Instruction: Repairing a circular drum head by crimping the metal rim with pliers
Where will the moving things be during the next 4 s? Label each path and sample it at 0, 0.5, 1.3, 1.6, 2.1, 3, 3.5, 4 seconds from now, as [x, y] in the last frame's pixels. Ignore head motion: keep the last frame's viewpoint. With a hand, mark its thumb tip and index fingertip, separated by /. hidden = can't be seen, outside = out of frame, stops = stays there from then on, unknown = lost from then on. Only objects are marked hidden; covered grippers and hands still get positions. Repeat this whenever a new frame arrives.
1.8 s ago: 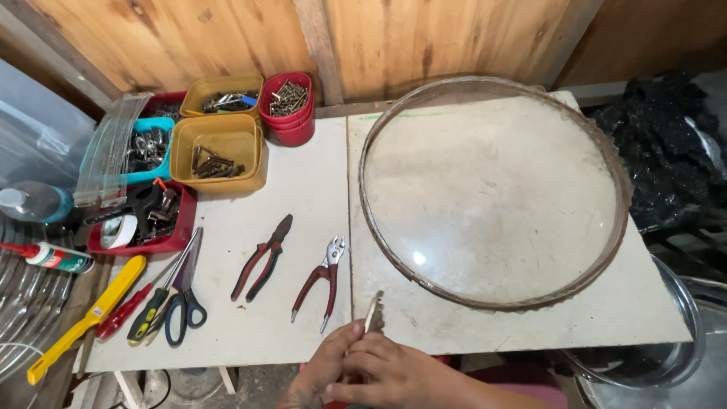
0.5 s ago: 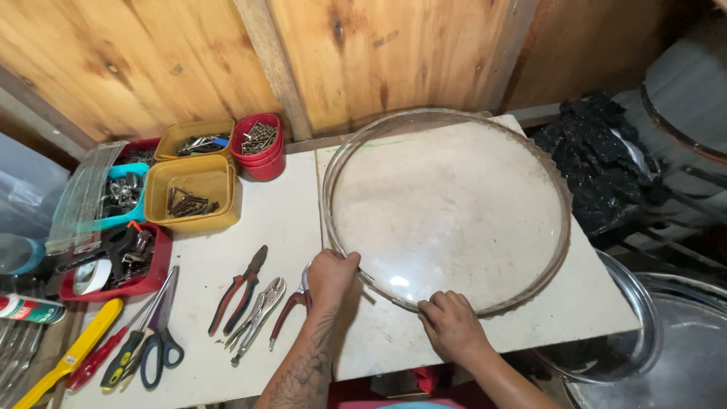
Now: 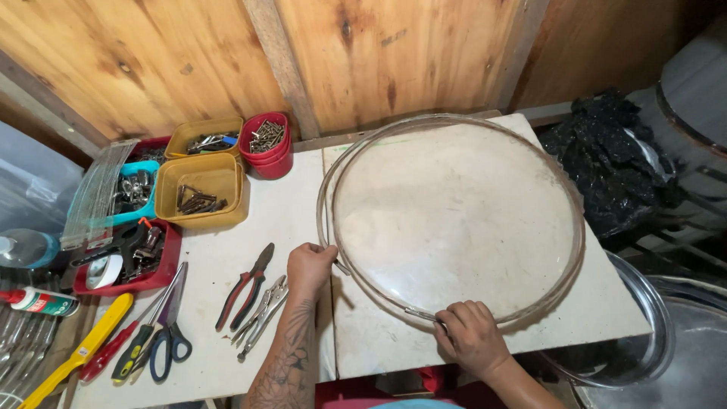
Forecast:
clear drum head with metal rim: [454, 220] [451, 218] [456, 222] [465, 224] [466, 229] stops
left hand: [333, 251]/[325, 260] [360, 286]/[353, 275] [378, 302]/[373, 294] [392, 309]/[385, 300] [396, 318]/[391, 310] [401, 324]/[395, 320] [406, 318]/[399, 323] [410, 325]/[400, 321]
right hand: [436, 322]/[439, 317] [429, 320]/[435, 314] [436, 352]/[443, 342] [460, 324]/[444, 354] [451, 324]/[430, 329] [450, 329]/[438, 330] stops

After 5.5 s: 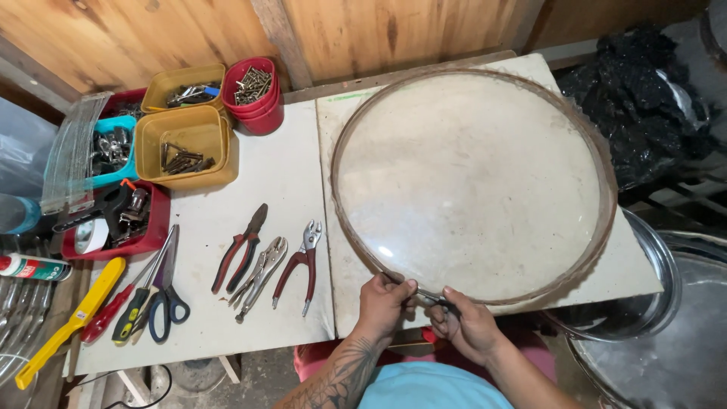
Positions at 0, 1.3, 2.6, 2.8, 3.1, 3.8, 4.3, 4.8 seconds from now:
clear drum head with metal rim: [474, 186] [475, 179] [469, 170] [470, 168] [469, 167] [469, 169] stops
silver locking pliers: [259, 275] [261, 265] [333, 288] [365, 300] [390, 304] stops
left hand: [415, 281]/[404, 286] [246, 298]/[252, 279] [318, 298]/[334, 254] [365, 351]/[377, 273] [380, 358]/[396, 277] [375, 354]/[398, 280] stops
right hand: [445, 287]/[438, 306] [438, 279]/[443, 301] [438, 265]/[421, 280] [441, 260]/[422, 275] [439, 258]/[438, 277] [437, 262]/[426, 278] [431, 266]/[423, 284] [429, 268]/[435, 288]

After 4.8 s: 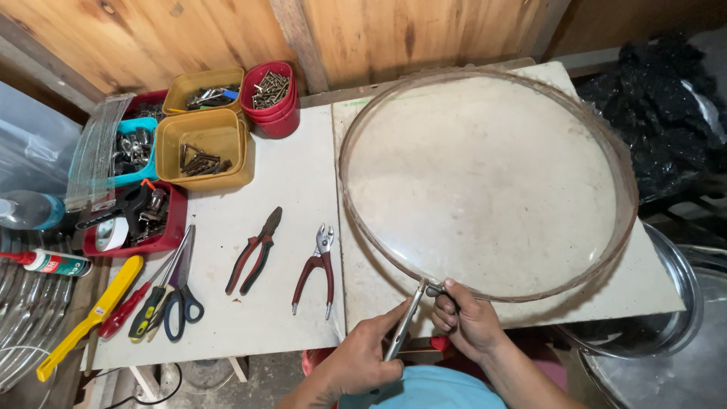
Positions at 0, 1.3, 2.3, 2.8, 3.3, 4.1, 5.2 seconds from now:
clear drum head with metal rim: [487, 184] [493, 185] [495, 175] [483, 155] stops
silver locking pliers: [407, 319] [412, 321] [374, 299] [374, 287] [404, 279] stops
left hand: [394, 364]/[419, 296] [404, 364]/[421, 313] [368, 323]/[379, 304] [353, 299]/[387, 267] [395, 321]/[416, 266] [399, 320]/[408, 305] [402, 316]/[406, 309]
right hand: [446, 280]/[452, 300] [445, 280]/[454, 313] [449, 274]/[456, 299] [436, 245]/[444, 267] [435, 242]/[443, 265] [436, 242]/[444, 263] [439, 242]/[442, 257]

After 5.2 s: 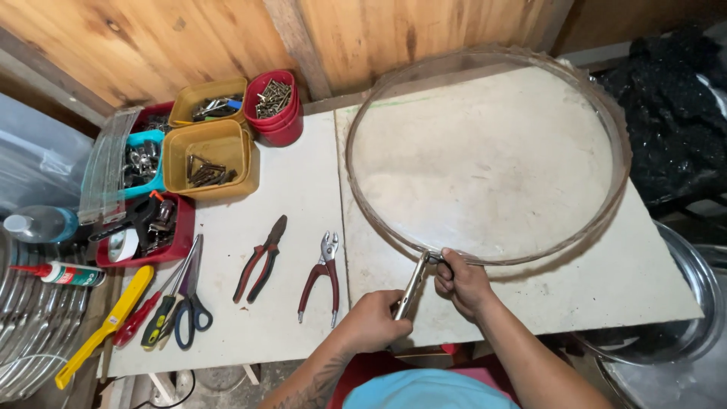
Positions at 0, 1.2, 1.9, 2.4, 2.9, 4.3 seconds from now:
clear drum head with metal rim: [487, 156] [496, 148] stops
silver locking pliers: [411, 289] [406, 305] [397, 300] [424, 275] [421, 276] [419, 278]
left hand: [405, 325]/[409, 318] [383, 338]/[408, 305] [400, 359]/[424, 307] [410, 330]/[434, 263] [409, 330]/[437, 271] [405, 330]/[432, 266]
right hand: [443, 247]/[446, 263] [452, 233]/[441, 253] [460, 217]/[453, 240] [461, 218]/[471, 241] [457, 220]/[470, 242] [456, 223]/[468, 243]

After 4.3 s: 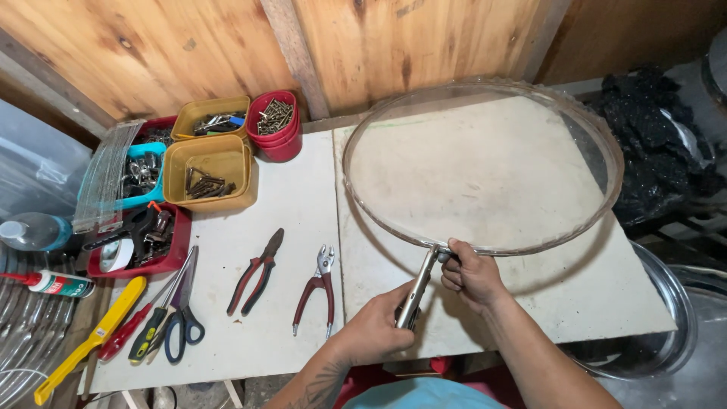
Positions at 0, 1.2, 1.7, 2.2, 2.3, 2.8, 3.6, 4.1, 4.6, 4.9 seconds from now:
silver locking pliers: [417, 289] [415, 292] [415, 292] [415, 293] [415, 293] [418, 294] [420, 294] [418, 294] [420, 307] [421, 305]
left hand: [403, 338]/[428, 277] [406, 342]/[426, 290] [403, 341]/[420, 282] [403, 338]/[430, 290] [405, 338]/[429, 292] [408, 342]/[426, 289] [403, 338]/[431, 296] [408, 339]/[426, 294] [412, 349]/[422, 321] [421, 345]/[419, 325]
right hand: [450, 239]/[461, 257] [450, 244]/[453, 263] [452, 242]/[448, 262] [451, 244]/[449, 264] [451, 245]/[449, 264] [453, 245]/[447, 265] [449, 248]/[456, 267] [450, 253]/[441, 274] [430, 349]/[444, 349] [409, 378]/[420, 360]

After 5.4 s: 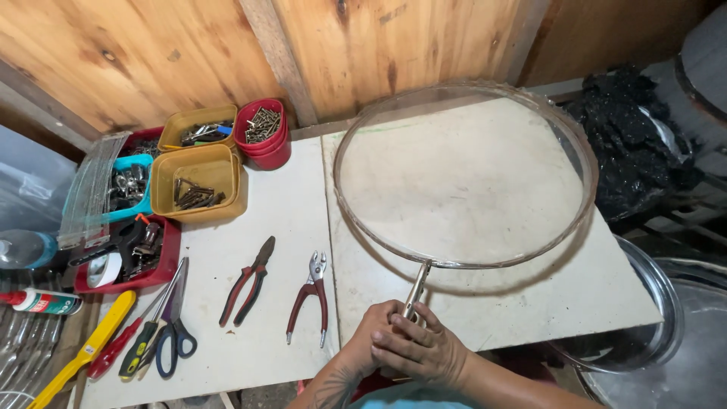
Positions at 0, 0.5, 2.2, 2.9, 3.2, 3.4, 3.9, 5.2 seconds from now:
clear drum head with metal rim: [466, 175] [468, 173] [453, 170] [452, 182] [454, 183] [454, 183] [455, 185] [460, 182]
silver locking pliers: [416, 294] [417, 286] [406, 282] [422, 308] [420, 310] [421, 311] [421, 312] [417, 300]
red-handled silver slip-joint pliers: [312, 289] [312, 289] [411, 283] [390, 316] [388, 318] [389, 318] [391, 318] [362, 305]
left hand: [414, 321]/[409, 322] [364, 290]/[356, 283] [355, 371]/[362, 365] [385, 353]/[398, 328] [384, 358]/[395, 336] [386, 356]/[397, 337] [387, 361]/[398, 339] [354, 340]/[358, 309]
right hand: [395, 358]/[373, 348] [383, 348]/[378, 346] [363, 336]/[360, 347] [383, 376]/[393, 389] [389, 383]/[389, 392] [389, 384]/[391, 392] [390, 382]/[389, 389] [383, 361]/[383, 368]

